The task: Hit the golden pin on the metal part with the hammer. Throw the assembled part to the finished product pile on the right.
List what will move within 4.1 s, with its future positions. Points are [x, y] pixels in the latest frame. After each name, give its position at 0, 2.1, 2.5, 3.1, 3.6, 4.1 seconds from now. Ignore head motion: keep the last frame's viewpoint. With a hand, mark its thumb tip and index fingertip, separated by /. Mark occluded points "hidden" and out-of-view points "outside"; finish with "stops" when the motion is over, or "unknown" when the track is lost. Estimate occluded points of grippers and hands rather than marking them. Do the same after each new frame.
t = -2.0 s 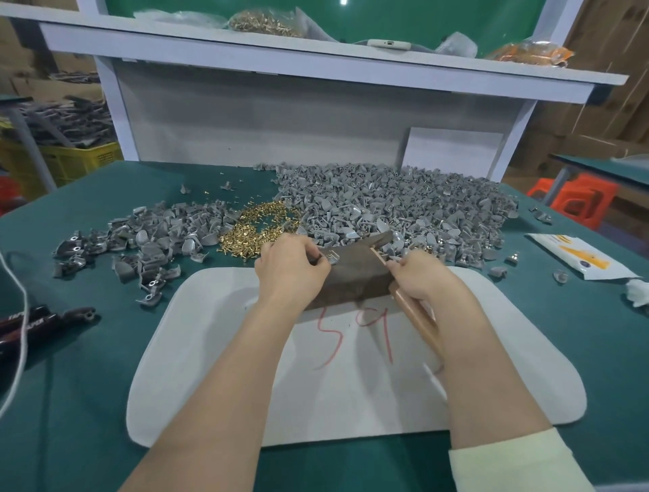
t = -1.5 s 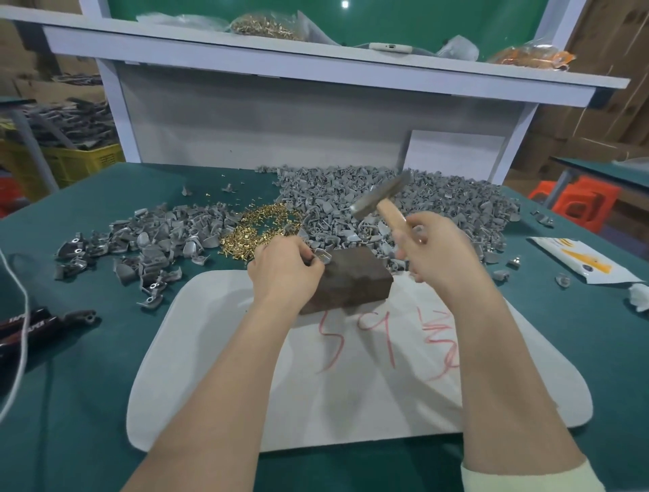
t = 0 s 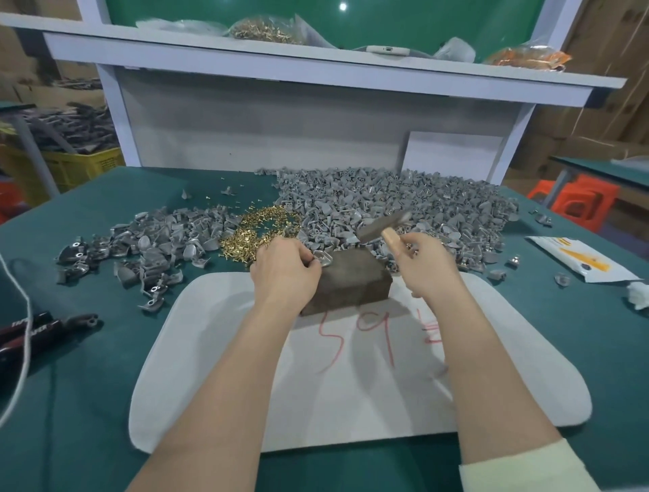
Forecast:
hammer with wooden handle: [396, 241] [431, 313] stops
small grey metal part: hidden [247, 210] [233, 208] [219, 207] [219, 208] [295, 223]
left hand: [312, 258]/[318, 268] [221, 212]/[199, 193] [228, 215]/[229, 208] [208, 213]/[205, 208] [219, 217]/[209, 208] [298, 228]/[301, 221]
right hand: [392, 241]/[391, 242] [251, 206]/[243, 209] [269, 223]/[266, 223] [246, 252]/[246, 258] [245, 249]/[248, 252] [315, 203]/[310, 199]

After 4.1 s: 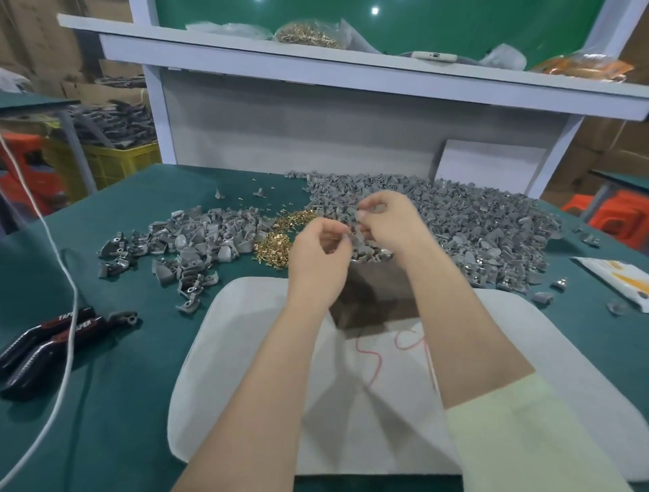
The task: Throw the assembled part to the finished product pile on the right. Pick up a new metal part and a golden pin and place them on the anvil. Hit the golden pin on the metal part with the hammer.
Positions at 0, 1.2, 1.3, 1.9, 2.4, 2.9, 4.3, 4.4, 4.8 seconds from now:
hammer with wooden handle: [485, 339] [485, 339] [485, 339] [485, 339] [485, 339] [485, 339] [486, 285] [482, 258] [486, 290]
small grey metal part: [342, 233] [380, 259] [379, 258] [382, 278] [379, 277] [376, 272] [364, 272] stops
left hand: [345, 239]/[350, 232] [379, 254]/[386, 256] [376, 253]/[383, 255] [376, 275]/[376, 272] [374, 274]/[374, 271] [375, 275]/[371, 272] [359, 269]/[358, 280] stops
right hand: [360, 213]/[355, 208] [385, 255]/[380, 261] [385, 255]/[380, 260] [385, 267]/[382, 271] [383, 265]/[381, 268] [386, 262]/[381, 264] [425, 260]/[405, 218] [432, 246]/[421, 196] [421, 259]/[400, 214]

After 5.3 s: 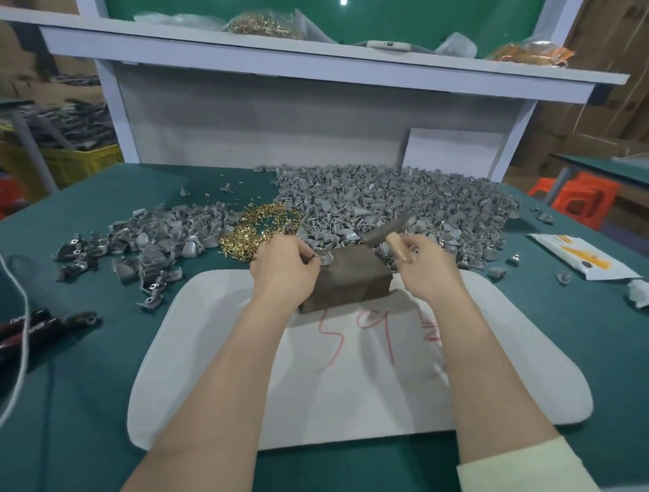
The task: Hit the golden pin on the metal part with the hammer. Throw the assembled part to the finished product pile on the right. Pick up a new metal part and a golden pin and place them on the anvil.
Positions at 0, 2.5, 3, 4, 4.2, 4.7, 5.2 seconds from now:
hammer with wooden handle: [400, 246] [446, 321] stops
small grey metal part: hidden [246, 192] [274, 192] [329, 234] [326, 230] [332, 260] [328, 262]
left hand: [315, 256]/[318, 266] [247, 198]/[236, 198] [269, 196]/[262, 196] [318, 226]/[318, 226] [317, 225]/[318, 226] [330, 256]/[329, 252] [327, 259]/[327, 259]
right hand: [403, 260]/[399, 240] [255, 240]/[256, 232] [280, 205]/[279, 204] [336, 230]/[333, 233] [333, 233]/[329, 235] [337, 251]/[334, 255] [334, 254]/[329, 256]

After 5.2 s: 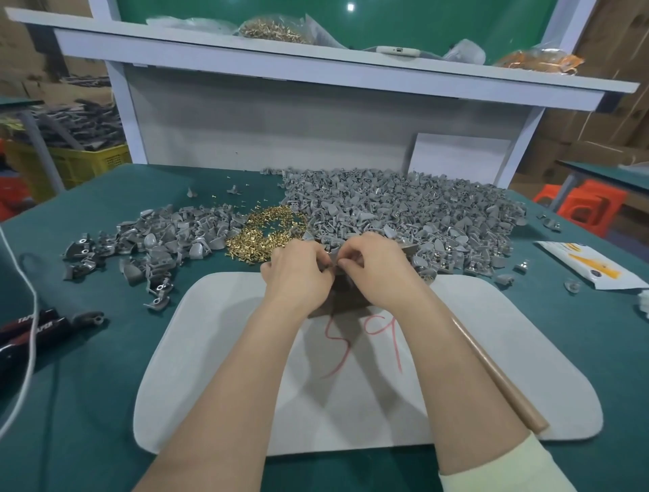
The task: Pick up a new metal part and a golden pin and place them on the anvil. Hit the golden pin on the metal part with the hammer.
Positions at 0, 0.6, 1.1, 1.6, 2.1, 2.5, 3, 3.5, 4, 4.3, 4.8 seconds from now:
hammer with wooden handle: [477, 350] [477, 350] [413, 291] [415, 224] [420, 255] [418, 269] [418, 270] [407, 245] [414, 281] [459, 332] [459, 332]
left hand: [334, 262]/[334, 262] [331, 264]/[334, 265] [334, 262]/[331, 264] [322, 261]/[325, 267] [317, 259]/[319, 266] [318, 259]/[317, 268] [317, 260]/[317, 265] [317, 259]/[322, 268] [329, 261]/[332, 265] stops
right hand: [341, 257]/[337, 259] [341, 256]/[335, 256] [395, 260]/[413, 281] [413, 245]/[419, 238] [377, 229]/[362, 208] [373, 239]/[353, 215] [371, 243]/[353, 222] [387, 222]/[379, 211] [399, 248]/[401, 251] [336, 257]/[337, 259] [342, 250]/[339, 257]

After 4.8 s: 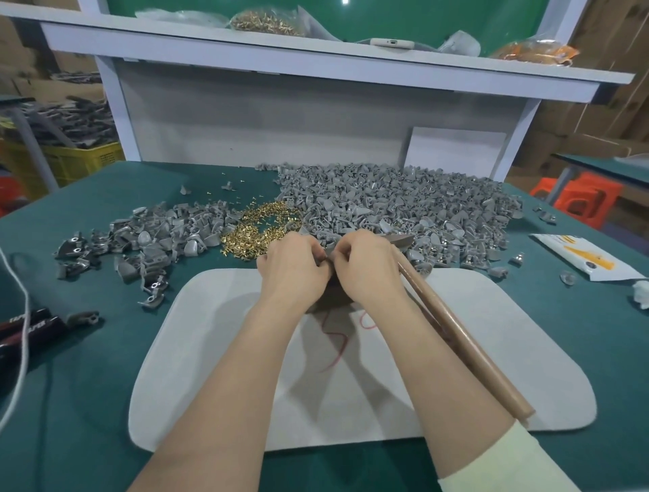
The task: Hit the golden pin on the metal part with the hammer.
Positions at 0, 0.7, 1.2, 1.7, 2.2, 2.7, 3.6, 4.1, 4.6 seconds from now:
hammer with wooden handle: [451, 325] [451, 325] [451, 325] [451, 325] [451, 325] [451, 325] [451, 325] [451, 325] [407, 272]
right hand: [337, 245]/[334, 252] [335, 252]/[329, 247] [339, 249]/[336, 255] [338, 251]/[333, 255] [337, 250]/[335, 254] [345, 246]/[337, 250] [339, 251]/[334, 257] [340, 250]/[334, 259] [398, 264]/[411, 281]

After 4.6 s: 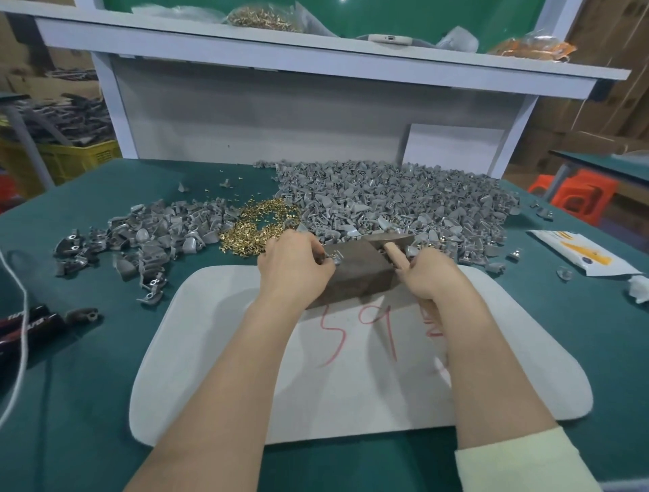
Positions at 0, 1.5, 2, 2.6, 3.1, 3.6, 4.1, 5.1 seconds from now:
hammer with wooden handle: [406, 268] [407, 227] [398, 236] [348, 228] [347, 225] [379, 227] [390, 231] [345, 228]
small grey metal part: [335, 257] [323, 252] [333, 257] [332, 254] [333, 253] [324, 251] [322, 251] [335, 253]
left hand: [329, 253]/[325, 251] [314, 249]/[314, 257] [324, 251]/[329, 256] [329, 253]/[332, 258] [331, 253]/[331, 257] [316, 250]/[314, 253] [314, 250]/[315, 257] [332, 257]/[333, 262]
right hand: [397, 260]/[409, 277] [379, 225]/[368, 187] [395, 242]/[382, 218] [336, 246]/[334, 236] [342, 242]/[337, 232] [366, 225]/[365, 194] [369, 226]/[351, 186] [340, 244]/[333, 239]

